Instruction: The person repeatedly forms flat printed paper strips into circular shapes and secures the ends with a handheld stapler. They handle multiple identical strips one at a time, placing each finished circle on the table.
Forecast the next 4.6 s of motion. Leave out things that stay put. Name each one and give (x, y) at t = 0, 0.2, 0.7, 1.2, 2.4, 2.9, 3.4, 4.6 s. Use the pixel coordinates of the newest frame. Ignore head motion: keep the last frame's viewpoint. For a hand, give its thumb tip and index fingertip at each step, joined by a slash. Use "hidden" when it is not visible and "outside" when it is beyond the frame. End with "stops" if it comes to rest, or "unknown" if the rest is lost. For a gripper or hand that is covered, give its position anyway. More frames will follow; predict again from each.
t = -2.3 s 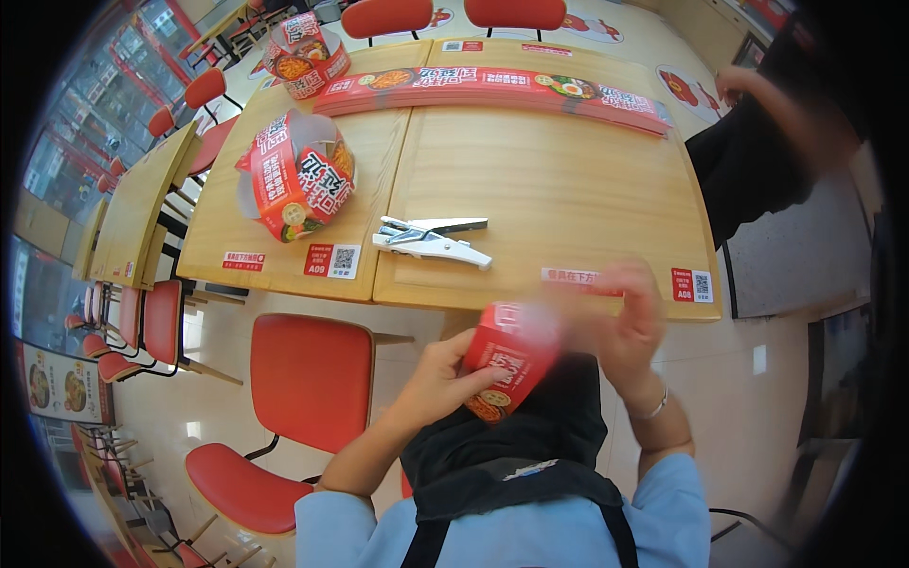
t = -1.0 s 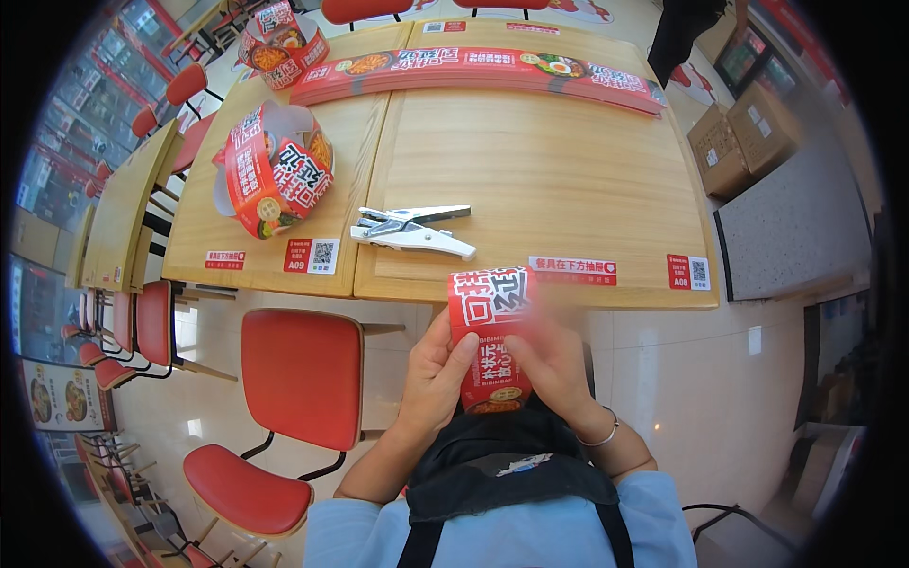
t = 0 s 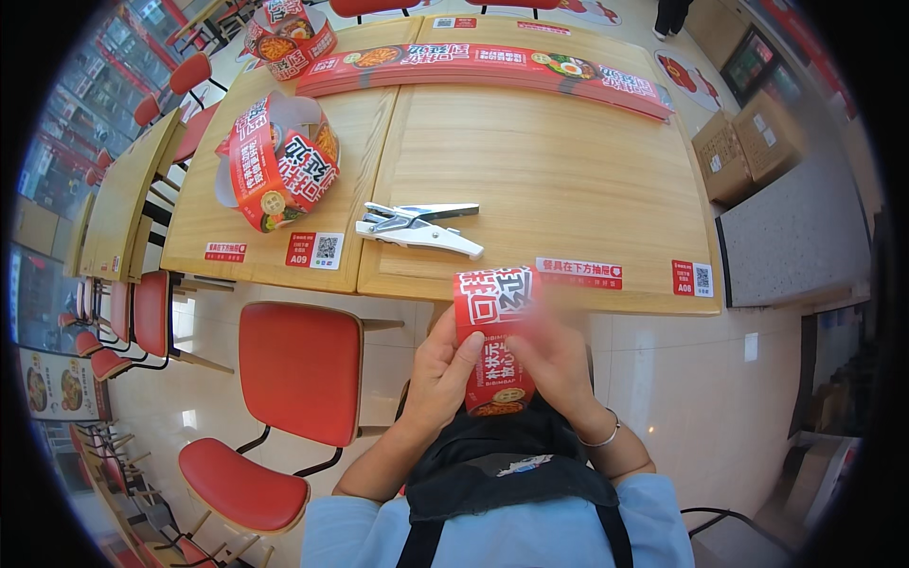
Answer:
white and silver stapler: (419, 229) (419, 229) (419, 229) (404, 227) (545, 348) (558, 348) (540, 350) (526, 360)
red printed paper strip: (498, 341) (500, 341) (455, 335) (368, 349) (450, 322) (452, 316) (451, 315) (462, 328)
left hand: (479, 336)/(480, 294) (480, 335)/(480, 294) (443, 320)/(447, 303) (355, 330)/(358, 316) (440, 312)/(436, 303) (445, 307)/(441, 299) (449, 307)/(442, 298) (476, 337)/(475, 318)

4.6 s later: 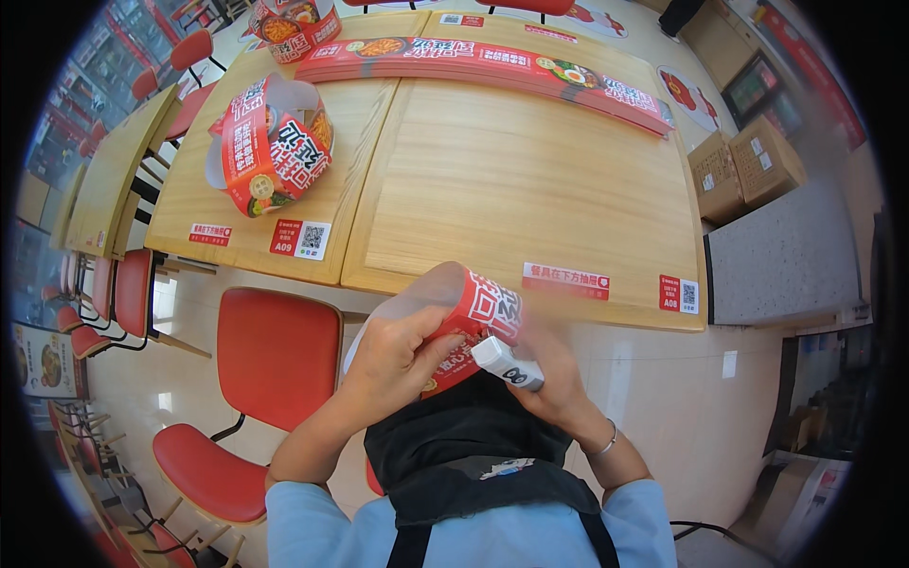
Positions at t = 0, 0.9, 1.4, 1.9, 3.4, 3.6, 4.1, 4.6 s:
white and silver stapler: (508, 365) (504, 351) (493, 348) (568, 269) (598, 216) stops
red printed paper strip: (447, 329) (430, 337) (427, 334) (396, 303) (406, 153) stops
red printed paper strip: hidden hidden hidden hidden (465, 55) (478, 57) (535, 81) (511, 293)
left hand: (461, 340)/(460, 319) (453, 337)/(453, 317) (433, 323)/(434, 307) (398, 276)/(399, 257) (377, 223)/(384, 184) (387, 255)/(383, 184) (387, 65)/(428, 56) (432, 253)/(481, 220)
right hand: (507, 377)/(519, 340) (498, 367)/(509, 343) (501, 375)/(505, 326) (575, 302)/(594, 256) (522, 86)/(526, 46) (518, 80)/(526, 43) (593, 110)/(608, 50) (687, 245)/(675, 221)

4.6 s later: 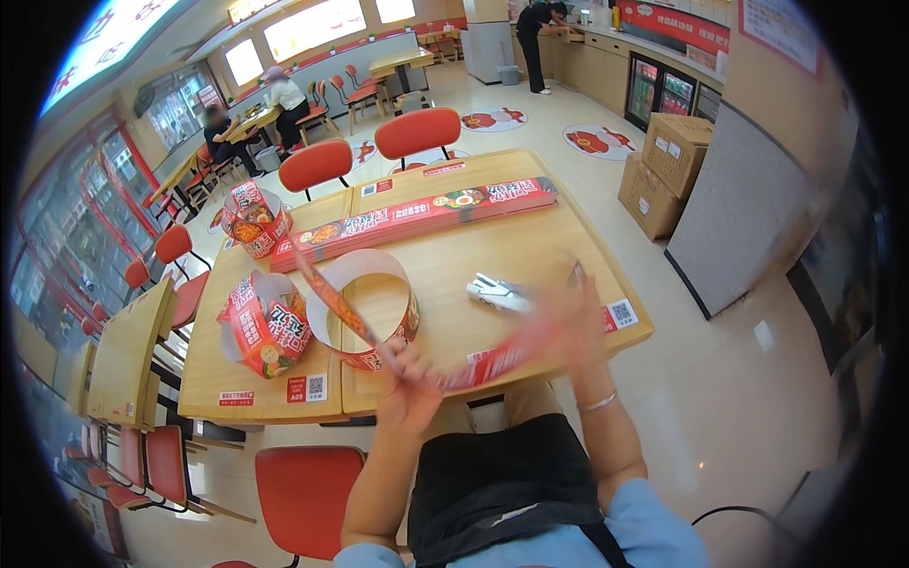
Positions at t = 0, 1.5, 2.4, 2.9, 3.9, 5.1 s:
red printed paper strip: (454, 378) (490, 447) (459, 401) stops
left hand: (374, 361)/(394, 334) (460, 453)/(455, 404) (411, 371)/(442, 362) (440, 387)/(446, 368) (449, 392)/(449, 370) (445, 387)/(451, 375)
right hand: (586, 279)/(568, 268) (494, 434)/(488, 422) (472, 403)/(480, 376) (467, 393)/(478, 364) (470, 388)/(480, 382) (470, 379)/(477, 383)

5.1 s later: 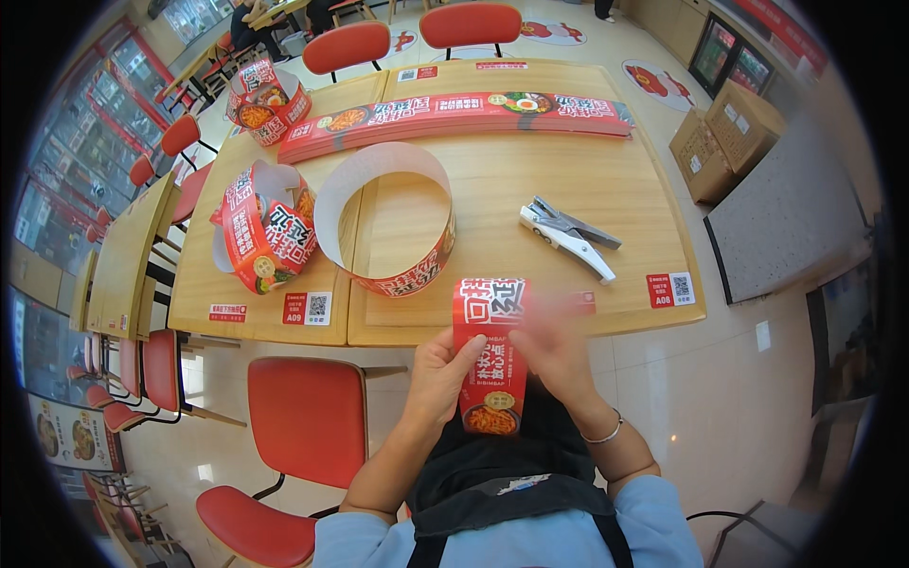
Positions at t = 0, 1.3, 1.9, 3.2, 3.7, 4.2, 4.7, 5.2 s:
white and silver stapler: (568, 236) (533, 387) (521, 390) (510, 389) (515, 368) (518, 366) (602, 242) (601, 238)
red printed paper strip: (490, 355) (460, 368) (458, 367) (466, 368) (465, 363) (448, 365) (377, 271) (336, 183)
left hand: (481, 337)/(489, 321) (463, 352)/(464, 346) (468, 363)/(462, 357) (467, 365)/(460, 355) (466, 358)/(457, 345) (466, 350)/(460, 332) (372, 231)/(362, 200) (358, 226)/(353, 219)
right hand: (514, 333)/(520, 338) (544, 408)/(535, 369) (537, 406)/(530, 365) (524, 400)/(533, 364) (523, 383)/(529, 359) (531, 384)/(532, 346) (612, 268)/(623, 234) (521, 145)/(522, 110)

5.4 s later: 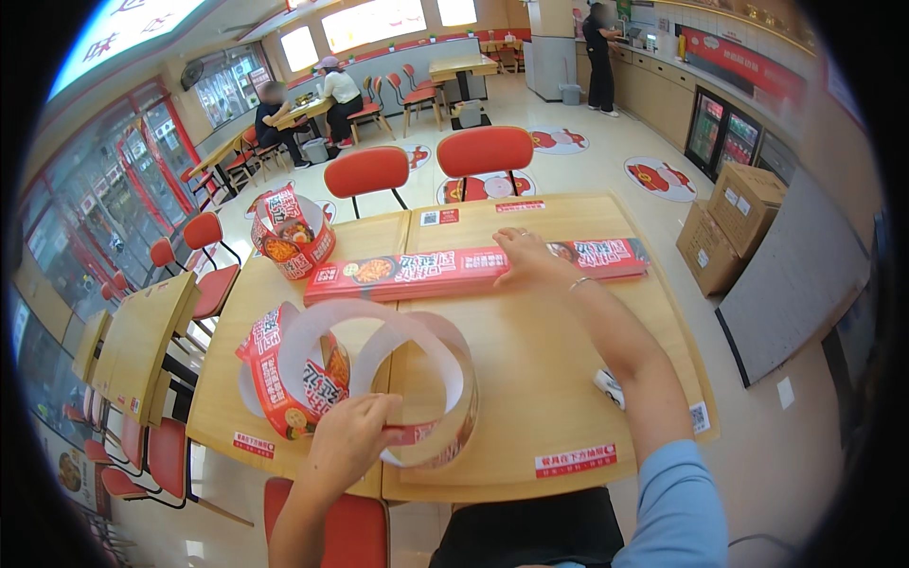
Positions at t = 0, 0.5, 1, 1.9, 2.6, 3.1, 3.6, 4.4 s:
red printed paper strip: (372, 372) (401, 379) stops
red printed paper strip: (476, 264) (476, 264) (467, 264) (653, 364) (619, 543) (535, 561) (547, 522) (570, 507)
left hand: (398, 431)/(394, 406) (396, 440)/(391, 412) (401, 458)/(397, 431) (673, 405)/(684, 380) (423, 552)/(423, 547) outside (509, 546)/(505, 538) (534, 514)/(556, 490)
right hand: (498, 285)/(499, 241) (500, 281)/(495, 251) (496, 269)/(497, 261) (798, 437)/(795, 394) (776, 449)/(773, 448) (620, 513)/(615, 510) (632, 493)/(646, 486) (578, 527)/(584, 516)

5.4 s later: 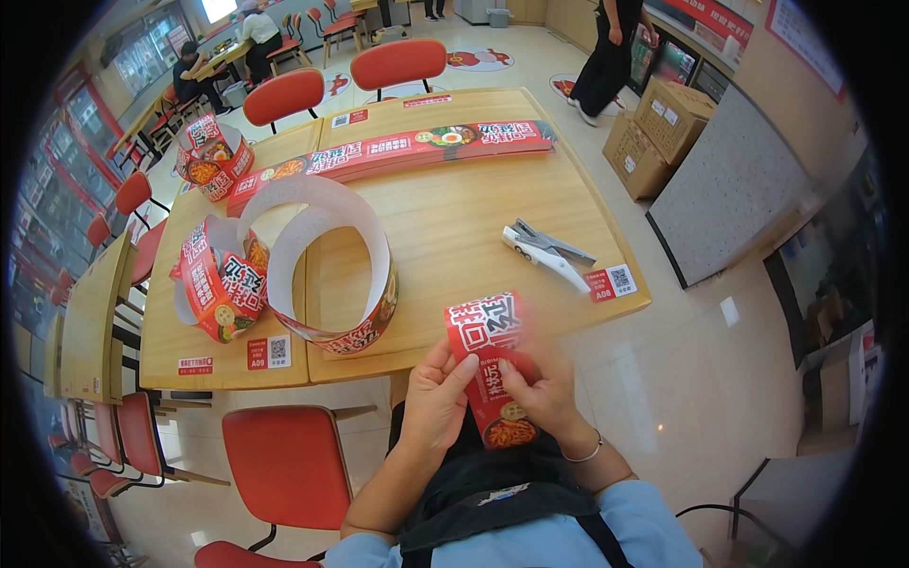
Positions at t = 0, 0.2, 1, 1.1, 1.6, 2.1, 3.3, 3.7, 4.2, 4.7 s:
left hand: (474, 358)/(473, 326) (475, 358)/(473, 328) (470, 356)/(471, 329) (470, 354)/(471, 330) (473, 354)/(472, 329) (472, 358)/(472, 332) (475, 359)/(474, 334) (475, 359)/(475, 334) (473, 360)/(474, 336) (479, 365)/(479, 350)
right hand: (503, 363)/(515, 361) (503, 361)/(513, 359) (511, 350)/(509, 332) (507, 356)/(503, 347) (508, 350)/(510, 337) (511, 358)/(518, 344) (516, 352)/(520, 352) (516, 351)/(521, 351) (516, 350)/(527, 331) (493, 361)/(493, 343)

